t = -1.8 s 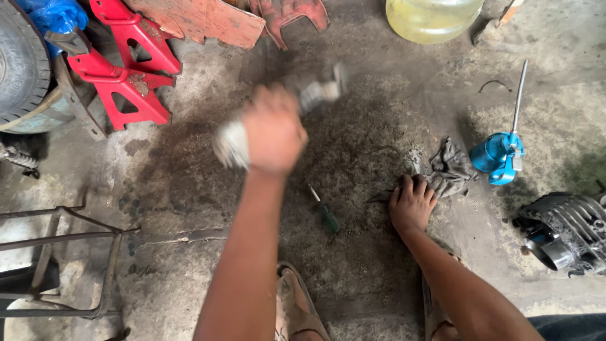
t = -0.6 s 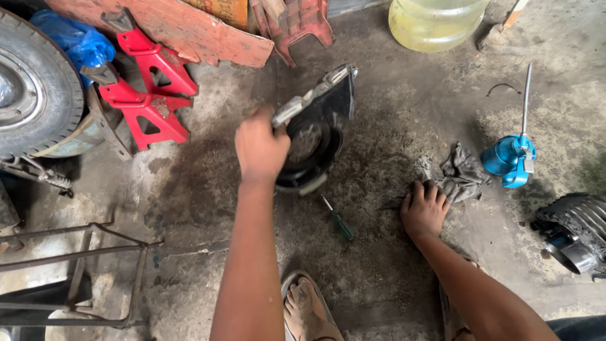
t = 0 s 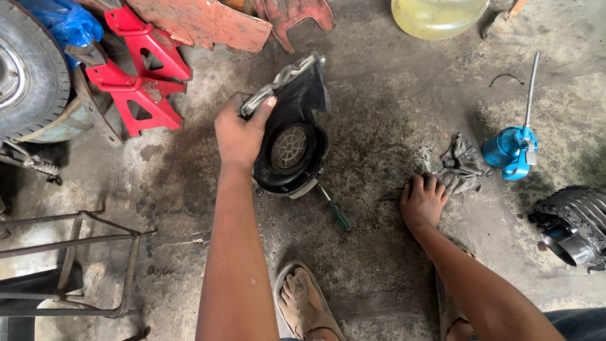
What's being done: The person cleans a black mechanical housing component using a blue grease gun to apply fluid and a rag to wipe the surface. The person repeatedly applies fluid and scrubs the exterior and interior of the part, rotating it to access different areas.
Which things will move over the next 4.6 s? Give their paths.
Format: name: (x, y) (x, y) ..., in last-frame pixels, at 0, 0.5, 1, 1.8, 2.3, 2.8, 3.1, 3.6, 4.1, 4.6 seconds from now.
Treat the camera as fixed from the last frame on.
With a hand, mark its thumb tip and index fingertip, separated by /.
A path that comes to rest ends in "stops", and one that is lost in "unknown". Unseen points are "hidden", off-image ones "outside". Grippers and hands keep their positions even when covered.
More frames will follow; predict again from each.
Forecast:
black plastic fan housing with round grille: (294, 131) (295, 127) (288, 118) (293, 116) (298, 110) (302, 108) (309, 109) (323, 111) (294, 111) (311, 107)
dirty grey rag: (459, 167) (417, 182) (327, 192) (321, 184) (316, 184) (341, 184) (327, 177) (326, 195) (334, 182) (336, 169)
left hand: (268, 99)/(256, 103) (267, 87)/(256, 102) (268, 86)/(257, 99) (271, 82)/(260, 93) (287, 80)/(275, 90) (293, 81)/(283, 92) (302, 84)/(292, 90) (318, 83)/(307, 88) (281, 84)/(268, 95) (302, 84)/(289, 92)
right hand: (407, 186)/(415, 177) (365, 164)/(371, 161) (305, 145)/(304, 141) (313, 155)/(306, 147) (311, 148)/(309, 143) (301, 155)/(303, 150) (283, 161)/(280, 159) (308, 163)/(304, 158) (297, 164)/(294, 162) (283, 127)/(274, 128)

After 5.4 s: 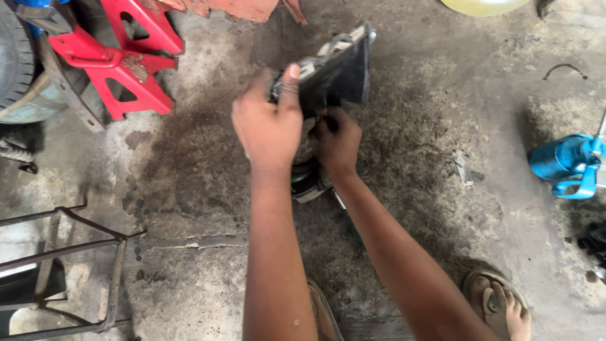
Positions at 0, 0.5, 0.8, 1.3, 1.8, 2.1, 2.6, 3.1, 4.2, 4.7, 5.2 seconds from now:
black plastic fan housing with round grille: (317, 104) (321, 113) (312, 102) (341, 111) (340, 110) (328, 106) (321, 104) (312, 110) (313, 113) (319, 190) (347, 129)
dirty grey rag: (327, 125) (326, 153) (325, 170) (328, 153) (331, 136) (333, 126) (328, 137) (324, 148) (338, 165) (472, 215) outside
left hand: (294, 65)/(278, 84) (299, 67)/(281, 81) (295, 66)/(279, 86) (341, 73)/(319, 77) (339, 73)/(318, 84) (328, 73)/(306, 86) (303, 72)/(288, 85) (295, 70)/(280, 88) (282, 59)/(268, 81) (206, 237)/(231, 209) (199, 212)/(229, 159)
right hand: (322, 119)/(322, 115) (286, 154)/(288, 144) (323, 112)/(317, 99) (286, 152)/(290, 128) (322, 126)/(326, 118) (339, 114)/(337, 106) (299, 139)/(299, 130) (334, 118)/(331, 105) (358, 182)/(345, 171) (471, 232)/(465, 228) outside

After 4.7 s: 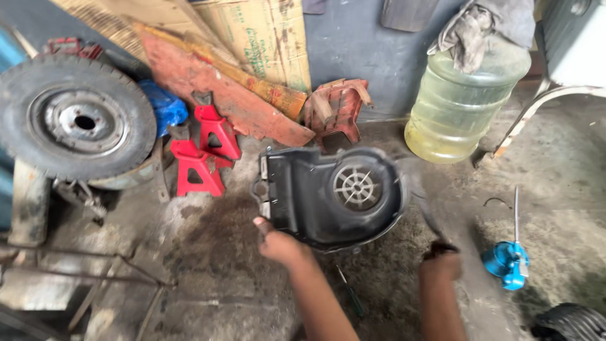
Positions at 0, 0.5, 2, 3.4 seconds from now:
black plastic fan housing with round grille: (331, 197) (356, 150) (409, 127) (354, 126)
dirty grey rag: (437, 244) (563, 145) (384, 203) (353, 182)
left hand: (252, 220)/(267, 207) (261, 192)/(280, 166) (304, 174)/(323, 154) (265, 178)/(284, 159)
right hand: (438, 257)/(433, 255) (551, 134)/(552, 132) (325, 145)/(325, 140) (360, 174)/(350, 159)

